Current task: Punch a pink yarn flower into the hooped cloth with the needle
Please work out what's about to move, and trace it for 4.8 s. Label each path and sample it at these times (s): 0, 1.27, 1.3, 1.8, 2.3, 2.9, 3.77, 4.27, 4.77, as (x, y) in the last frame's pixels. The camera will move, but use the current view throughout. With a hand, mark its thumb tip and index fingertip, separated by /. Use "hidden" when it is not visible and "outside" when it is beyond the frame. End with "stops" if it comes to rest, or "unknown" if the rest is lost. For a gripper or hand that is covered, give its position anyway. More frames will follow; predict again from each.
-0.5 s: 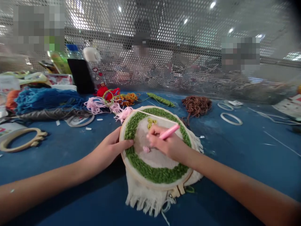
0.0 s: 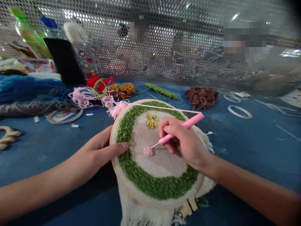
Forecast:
pink punch needle: (180, 129) (176, 129) (176, 130) (170, 137) (170, 137) (185, 155) (179, 138) (184, 138) (176, 151)
embroidery hoop with cloth: (158, 153) (155, 157) (155, 158) (158, 160) (158, 160) (151, 160) (149, 167) stops
pink yarn bundle: (107, 103) (107, 103) (107, 103) (119, 110) (116, 108) (109, 103) stops
left hand: (134, 143)/(135, 125) (127, 146)/(134, 142) (126, 144)/(130, 145) (121, 104)/(121, 102) unknown
right hand: (164, 129)/(164, 138) (164, 129)/(164, 139) (162, 131)/(162, 140) (155, 140)/(157, 150) (155, 138)/(160, 149) (157, 158)/(160, 165) (164, 139)/(165, 149) (165, 139)/(167, 150) (151, 153)/(152, 163)

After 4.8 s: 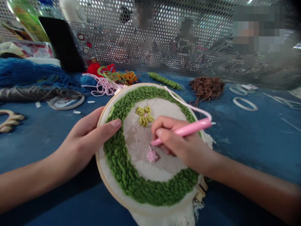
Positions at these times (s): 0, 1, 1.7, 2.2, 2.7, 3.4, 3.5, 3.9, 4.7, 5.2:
pink punch needle: (181, 133) (175, 145) (176, 150) (174, 149) (182, 141) (191, 135) (182, 179) (199, 125) (199, 128) (186, 156)
embroidery hoop with cloth: (150, 148) (151, 170) (156, 181) (156, 181) (157, 172) (148, 154) (146, 153) (146, 155) (144, 155) (142, 154)
pink yarn bundle: (106, 85) (106, 85) (143, 71) (146, 38) (140, 77) stops
left hand: (124, 129)/(126, 111) (121, 110)/(113, 125) (153, 59)/(149, 60) (157, 57)/(153, 64) (125, 133)/(124, 128) (118, 130)/(119, 107) (116, 131)/(116, 103) (111, 139)/(117, 106) (112, 138)/(115, 103) (113, 137)/(114, 103)
right hand: (155, 136)/(156, 145) (152, 151)/(154, 160) (155, 164)/(158, 170) (154, 160)/(158, 166) (157, 146)/(160, 157) (161, 142)/(164, 153) (154, 158)/(157, 167) (173, 128)/(174, 140) (170, 133)/(173, 145) (155, 153)/(157, 163)

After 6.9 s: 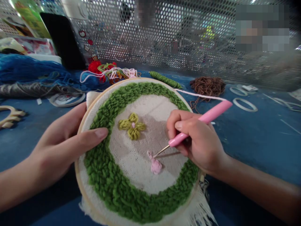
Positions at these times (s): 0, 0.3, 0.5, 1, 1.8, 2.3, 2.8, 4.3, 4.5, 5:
pink punch needle: (198, 125) (188, 148) (193, 129) (183, 152) (195, 125) (187, 143) (194, 122) (192, 128) (188, 143) (193, 124)
right hand: (173, 127)/(175, 140) (156, 149)/(159, 158) (165, 135)/(167, 146) (155, 147)/(156, 156) (168, 128)/(169, 139) (158, 142)/(160, 151) (170, 126)/(172, 137) (168, 134)/(172, 146) (157, 149)/(164, 157) (171, 125)/(173, 138)

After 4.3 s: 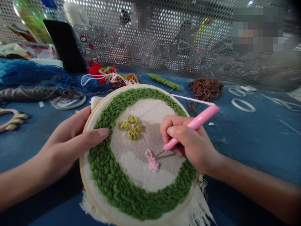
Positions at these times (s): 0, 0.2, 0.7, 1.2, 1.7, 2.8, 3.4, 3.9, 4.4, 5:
pink punch needle: (190, 129) (186, 143) (190, 124) (195, 151) (197, 132) (198, 162) (190, 188) (198, 131) (196, 134) (186, 153)
embroidery hoop with cloth: (141, 154) (140, 153) (141, 154) (137, 154) (138, 155) (136, 155) (134, 154) (139, 155) stops
left hand: (110, 137)/(114, 103) (113, 135)/(112, 104) (112, 134)/(115, 103) (108, 138)/(107, 102) (109, 139)/(106, 102) (96, 128)/(100, 95) (97, 145)/(96, 104) (103, 142)/(108, 106) (104, 139)/(105, 103) (106, 140)/(106, 102)
right hand: (167, 135)/(170, 146) (156, 149)/(163, 157) (170, 126)/(171, 138) (161, 151)/(163, 161) (167, 139)/(172, 151) (159, 162)/(160, 169) (154, 170)/(155, 177) (172, 137)/(176, 150) (169, 139)/(176, 153) (156, 154)/(163, 163)

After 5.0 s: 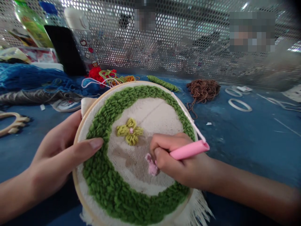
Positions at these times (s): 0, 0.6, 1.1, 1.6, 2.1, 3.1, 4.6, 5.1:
pink punch needle: (183, 153) (184, 151) (187, 136) (192, 123) (194, 120) (194, 121) (192, 124) (199, 122)
right hand: (156, 153)/(162, 162) (156, 153)/(163, 162) (160, 142)/(166, 152) (170, 126)/(175, 137) (173, 123)/(178, 133) (172, 123)/(176, 133) (167, 128)/(171, 138) (176, 125)/(180, 135)

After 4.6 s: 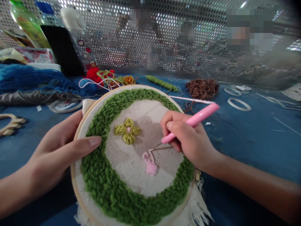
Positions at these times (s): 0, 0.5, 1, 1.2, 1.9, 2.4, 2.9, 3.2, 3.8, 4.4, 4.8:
pink punch needle: (189, 124) (197, 122) (180, 145) (193, 125) (196, 118) (180, 120) (182, 122) (179, 121) (180, 154) (179, 129) (185, 117)
embroidery hoop with cloth: (135, 157) (136, 157) (134, 156) (137, 157) (137, 157) (148, 152) (152, 153) (150, 152) (137, 151) (138, 152) (139, 152)
pink yarn bundle: (100, 84) (100, 84) (100, 84) (100, 84) (100, 84) (100, 84) (160, 99) (98, 87) stops
left hand: (103, 141)/(106, 107) (105, 143)/(107, 105) (104, 146)/(105, 103) (104, 144)/(107, 104) (105, 142)/(109, 108) (134, 108)/(136, 113) (219, 84)/(213, 99) (139, 109)/(123, 115) (106, 146)/(113, 116) (105, 148)/(114, 120) (109, 142)/(115, 120)
right hand: (165, 128)/(168, 139) (173, 125)/(177, 136) (155, 143)/(161, 153) (170, 128)/(175, 141) (176, 118)/(177, 127) (164, 121)/(165, 129) (167, 122)/(170, 130) (165, 122)/(168, 133) (154, 144)/(157, 151) (156, 133)/(159, 142) (167, 120)/(168, 129)

